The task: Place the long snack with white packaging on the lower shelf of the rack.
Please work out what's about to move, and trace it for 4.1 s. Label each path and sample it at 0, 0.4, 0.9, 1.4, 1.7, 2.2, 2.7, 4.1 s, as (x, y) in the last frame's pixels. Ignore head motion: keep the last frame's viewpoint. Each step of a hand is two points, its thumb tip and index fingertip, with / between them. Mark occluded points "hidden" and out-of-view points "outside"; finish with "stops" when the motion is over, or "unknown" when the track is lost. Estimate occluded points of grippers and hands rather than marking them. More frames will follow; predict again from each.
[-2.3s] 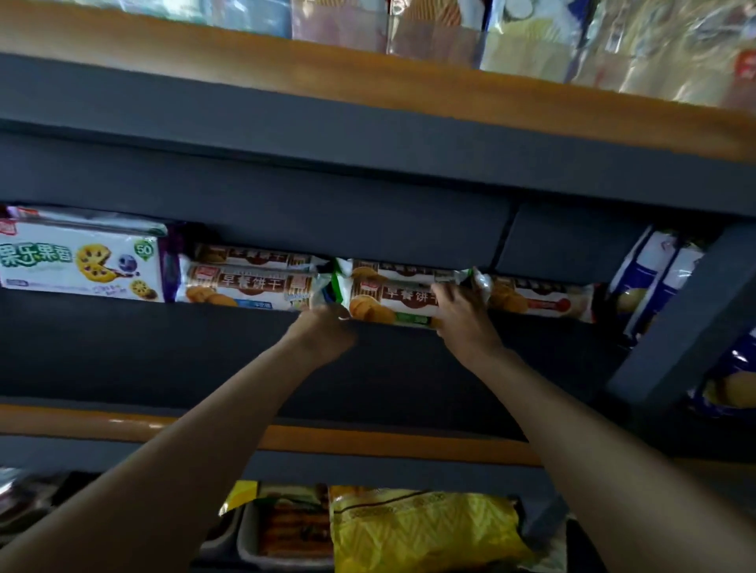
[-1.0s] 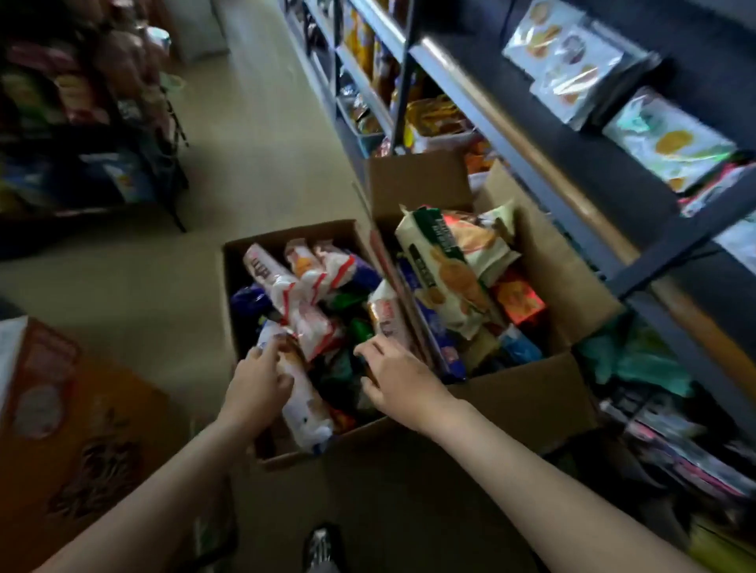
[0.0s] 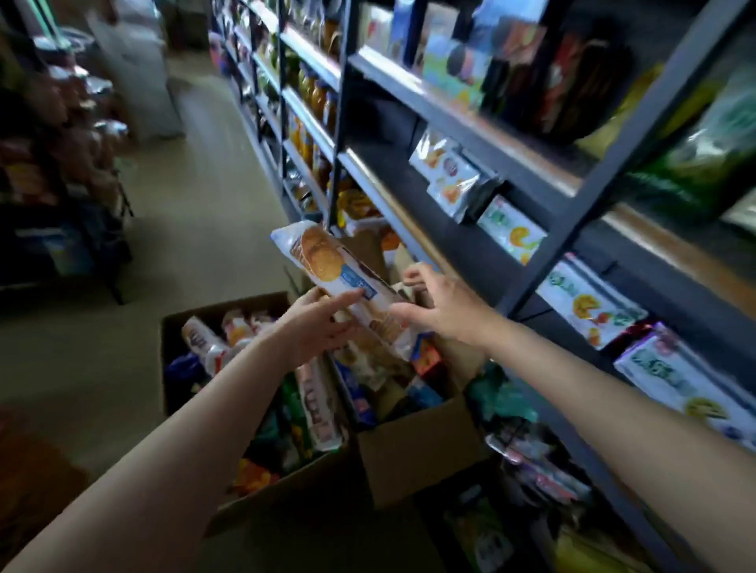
white biscuit pack with blue label: (348, 287) (638, 270) (564, 357) (590, 482) outside outside outside outside
left hand: (363, 294)/(360, 289) (617, 305)/(629, 265) (581, 367)/(572, 355) (598, 510)/(645, 468) outside outside outside outside
right hand: (385, 306)/(397, 269) (604, 320)/(632, 265) (588, 375)/(604, 352) outside/(696, 484) outside unknown

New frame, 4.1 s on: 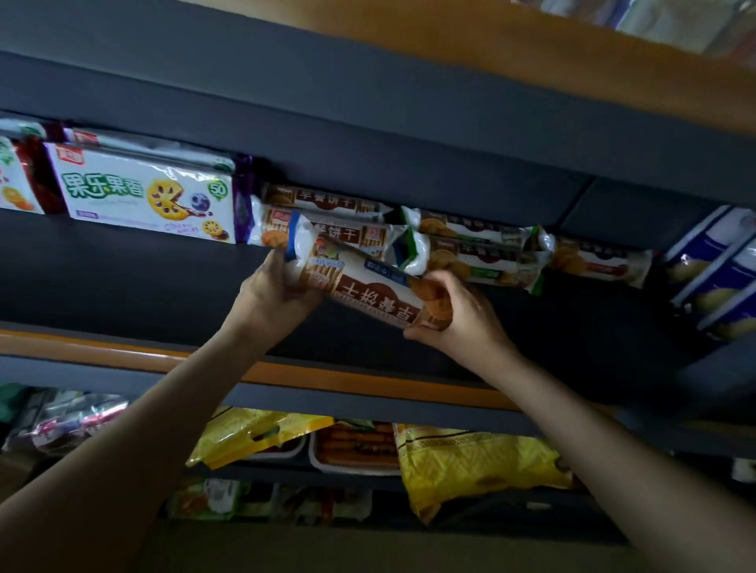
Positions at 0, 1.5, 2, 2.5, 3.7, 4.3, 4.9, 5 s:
white biscuit pack with blue label: (369, 284) (398, 293) (316, 260) (312, 260) hidden hidden hidden (313, 263)
left hand: (323, 285)/(306, 263) (317, 293)/(317, 249) (254, 297)/(250, 281) (225, 271)/(203, 250) unknown
right hand: (401, 332)/(418, 275) (457, 337)/(466, 282) (363, 283)/(359, 236) (339, 290)/(343, 234) unknown

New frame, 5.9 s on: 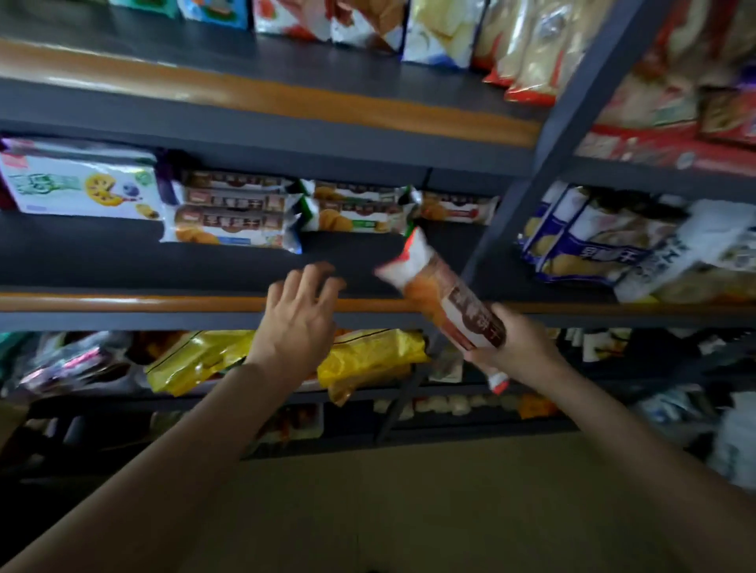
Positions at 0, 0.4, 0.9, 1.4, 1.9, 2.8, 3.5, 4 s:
white biscuit pack with red label: (446, 307) (612, 293) (499, 236) (472, 221) (535, 234) (483, 223) (481, 221) (519, 234)
left hand: (319, 322)/(333, 291) (551, 313)/(566, 282) (495, 268)/(490, 226) (471, 260)/(461, 225) (530, 310)/(508, 305) (488, 254)/(473, 231) (484, 257)/(471, 225) (403, 352)/(397, 338)
right hand: (460, 353)/(471, 313) (611, 328)/(621, 284) (502, 260)/(506, 232) (478, 226)/(472, 206) (538, 268)/(526, 239) (480, 246)/(477, 210) (481, 235)/(481, 196) (478, 315)/(477, 285)

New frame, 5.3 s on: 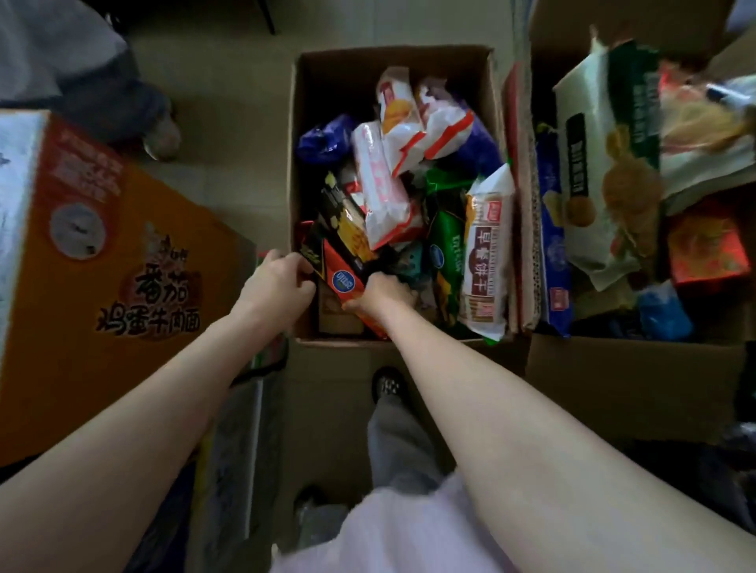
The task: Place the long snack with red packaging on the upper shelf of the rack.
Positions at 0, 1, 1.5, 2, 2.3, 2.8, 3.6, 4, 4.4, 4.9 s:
long red chip pack: (344, 280) (340, 259) hidden hidden hidden hidden hidden hidden hidden hidden
right hand: (344, 303)/(372, 288) (354, 310)/(387, 283) unknown

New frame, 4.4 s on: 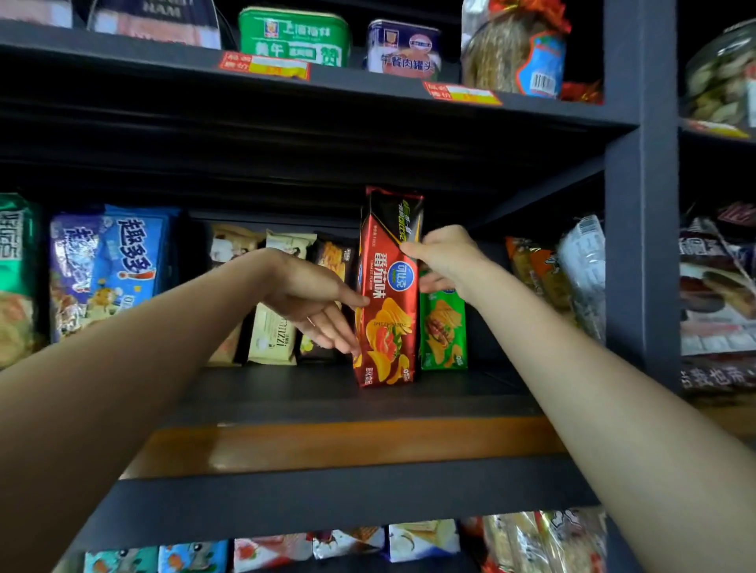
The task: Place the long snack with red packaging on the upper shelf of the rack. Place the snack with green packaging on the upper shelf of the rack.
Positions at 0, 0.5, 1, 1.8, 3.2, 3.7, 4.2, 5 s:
left hand: (372, 303)/(369, 317) (366, 323)/(367, 292) (339, 285)/(319, 254) unknown
right hand: (401, 242)/(411, 253) (408, 269)/(414, 260) (407, 253)/(427, 226) unknown

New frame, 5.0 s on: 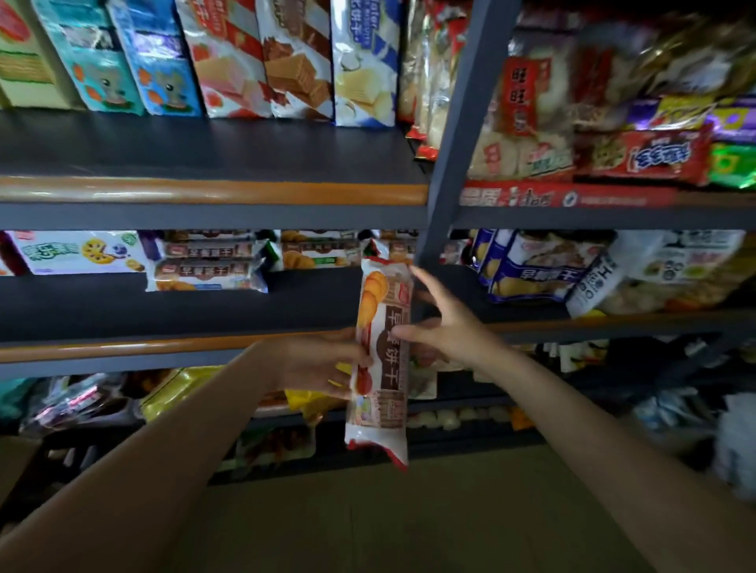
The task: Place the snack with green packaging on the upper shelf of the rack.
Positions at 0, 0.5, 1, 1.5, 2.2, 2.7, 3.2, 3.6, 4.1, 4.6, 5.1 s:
white biscuit pack with red label: (382, 354) (552, 347) (561, 324) (454, 276) (441, 273) (435, 291) (436, 283) (427, 269) (429, 265) (430, 267) (459, 269)
left hand: (376, 371)/(392, 343) (551, 350)/(540, 343) (572, 344)/(566, 323) (458, 307)/(444, 281) (459, 311)/(455, 286) (428, 362)/(428, 350) (452, 306)/(442, 280) (444, 290)/(423, 253) (435, 300)/(415, 268) (437, 298)/(408, 265) (459, 337)/(456, 326)
right hand: (390, 331)/(407, 266) (569, 316)/(564, 272) (566, 370)/(547, 325) (481, 295)/(477, 266) (466, 285)/(453, 253) (460, 298)/(444, 273) (455, 293)/(447, 264) (451, 292)/(448, 268) (450, 275)/(444, 253) (451, 281)/(445, 264) (476, 302)/(467, 286)

